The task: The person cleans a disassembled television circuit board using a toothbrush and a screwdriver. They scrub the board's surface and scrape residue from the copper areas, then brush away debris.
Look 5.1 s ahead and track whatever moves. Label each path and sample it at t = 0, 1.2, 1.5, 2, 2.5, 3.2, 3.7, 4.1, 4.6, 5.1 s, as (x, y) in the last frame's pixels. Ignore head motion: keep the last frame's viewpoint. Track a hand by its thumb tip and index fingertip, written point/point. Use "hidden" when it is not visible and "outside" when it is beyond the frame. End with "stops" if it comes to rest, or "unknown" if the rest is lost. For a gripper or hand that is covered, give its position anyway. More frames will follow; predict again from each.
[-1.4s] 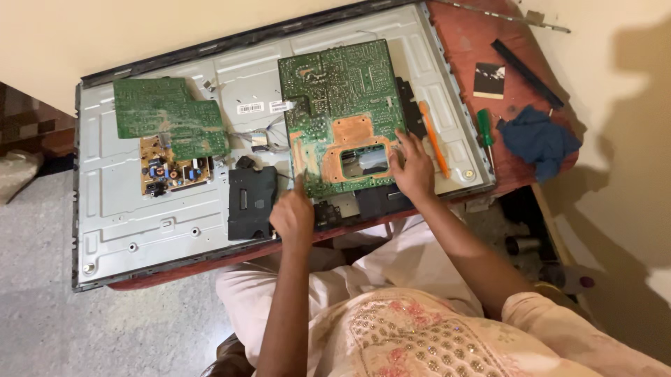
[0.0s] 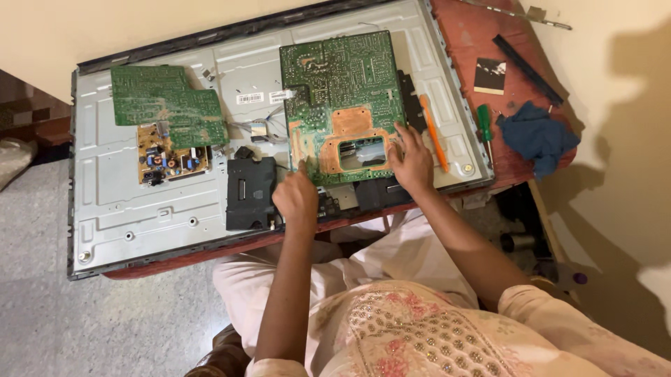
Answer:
small thin screwdriver: (304, 163) (293, 187) (295, 182) (304, 181) (297, 186) (284, 204) (284, 194) (291, 186) (293, 184) (291, 191)
left hand: (302, 165)/(299, 181) (291, 201)/(291, 189) (296, 196)/(295, 184) (302, 198)/(301, 183) (297, 199)/(297, 187) (288, 215)/(284, 201) (287, 200)/(281, 184) (286, 202)/(285, 188) stops

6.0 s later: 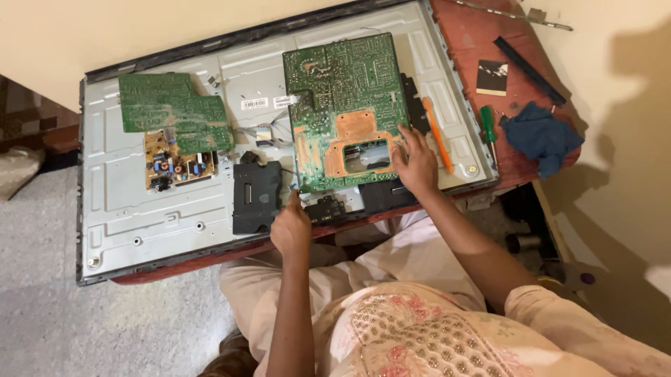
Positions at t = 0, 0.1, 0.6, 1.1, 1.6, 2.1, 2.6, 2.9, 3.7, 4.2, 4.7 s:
small thin screwdriver: (297, 194) (296, 194) (293, 203) (290, 197) (295, 194) (305, 183) (309, 173) (311, 158) (311, 166) (311, 161) (313, 160)
left hand: (297, 203)/(296, 193) (297, 201)/(295, 193) (294, 214)/(293, 204) (289, 203)/(287, 191) (296, 201)/(294, 193) (305, 191)/(303, 179) (306, 182)/(308, 177) (307, 160)/(307, 169) (308, 176)/(307, 171) (307, 171)/(308, 166) (310, 169)/(309, 161)

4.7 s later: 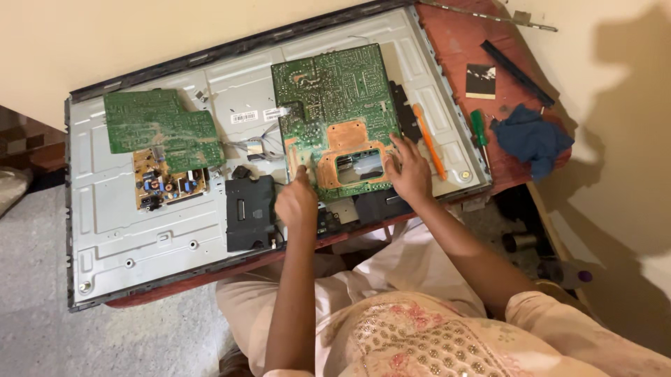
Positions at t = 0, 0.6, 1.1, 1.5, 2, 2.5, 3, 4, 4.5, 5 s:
small thin screwdriver: (304, 168) (303, 173) (309, 168) (307, 159) (306, 169) (306, 189) (306, 184) (292, 176) (294, 180) (307, 180)
left hand: (302, 178)/(300, 169) (300, 179)/(301, 180) (306, 171)/(304, 180) (306, 162)/(303, 175) (304, 172)/(303, 177) (305, 197)/(304, 191) (304, 192)/(304, 190) (286, 187)/(288, 176) (288, 201)/(290, 178) (304, 200)/(304, 185)

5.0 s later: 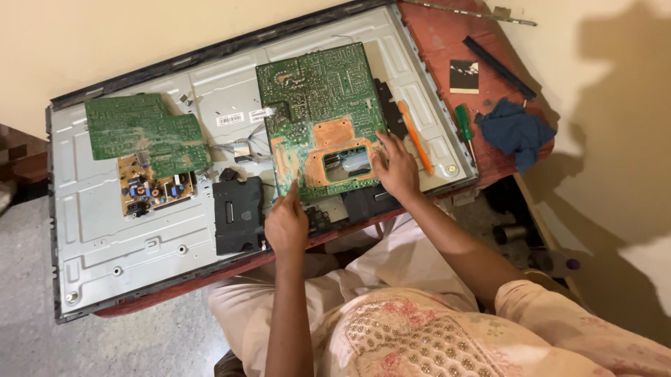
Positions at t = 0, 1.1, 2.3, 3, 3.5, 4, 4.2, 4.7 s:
small thin screwdriver: (297, 180) (299, 193) (301, 196) (298, 194) (289, 214) (281, 215) (289, 210) (285, 204)
left hand: (295, 200)/(294, 185) (292, 214)/(297, 190) (294, 224)/(298, 197) (291, 218)/(297, 194) (289, 237)/(287, 213) (282, 234)/(278, 213) (290, 227)/(287, 208) (286, 222)/(282, 203)

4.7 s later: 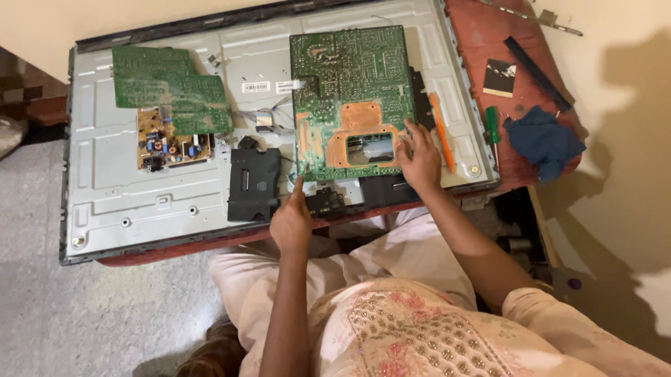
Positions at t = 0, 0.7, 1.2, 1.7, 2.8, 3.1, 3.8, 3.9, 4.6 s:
small thin screwdriver: (303, 178) (298, 187) (302, 181) (302, 184) (297, 181) (294, 175) (294, 180) (294, 191) (288, 181)
left hand: (301, 196)/(300, 176) (298, 204)/(296, 186) (303, 201)/(300, 181) (304, 199)/(300, 184) (299, 197)/(296, 181) (296, 180)/(294, 172) (294, 197)/(291, 181) (292, 205)/(290, 189) (288, 204)/(282, 181)

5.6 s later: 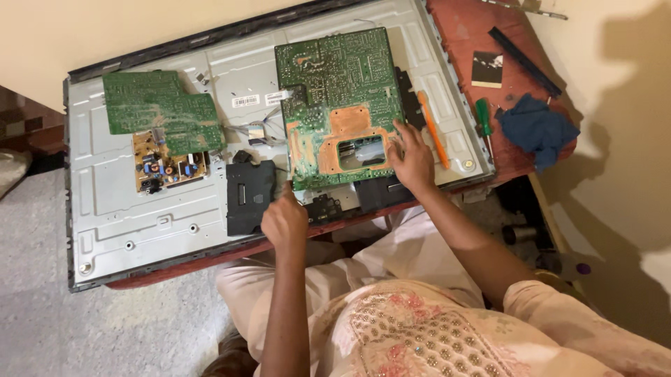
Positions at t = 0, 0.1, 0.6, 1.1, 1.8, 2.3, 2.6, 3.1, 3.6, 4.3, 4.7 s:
small thin screwdriver: (290, 182) (289, 178) (295, 168) (296, 172) (298, 150) (310, 155) (309, 173) (301, 173) (303, 168) (306, 147) (304, 166)
left hand: (288, 197)/(288, 185) (289, 190)/(286, 184) (294, 184)/(290, 173) (296, 185)/(295, 173) (298, 161)/(296, 156) (308, 167)/(306, 159) (308, 186)/(307, 174) (300, 187)/(300, 174) (300, 175)/(301, 178) (301, 156)/(300, 155) (300, 175)/(301, 179)

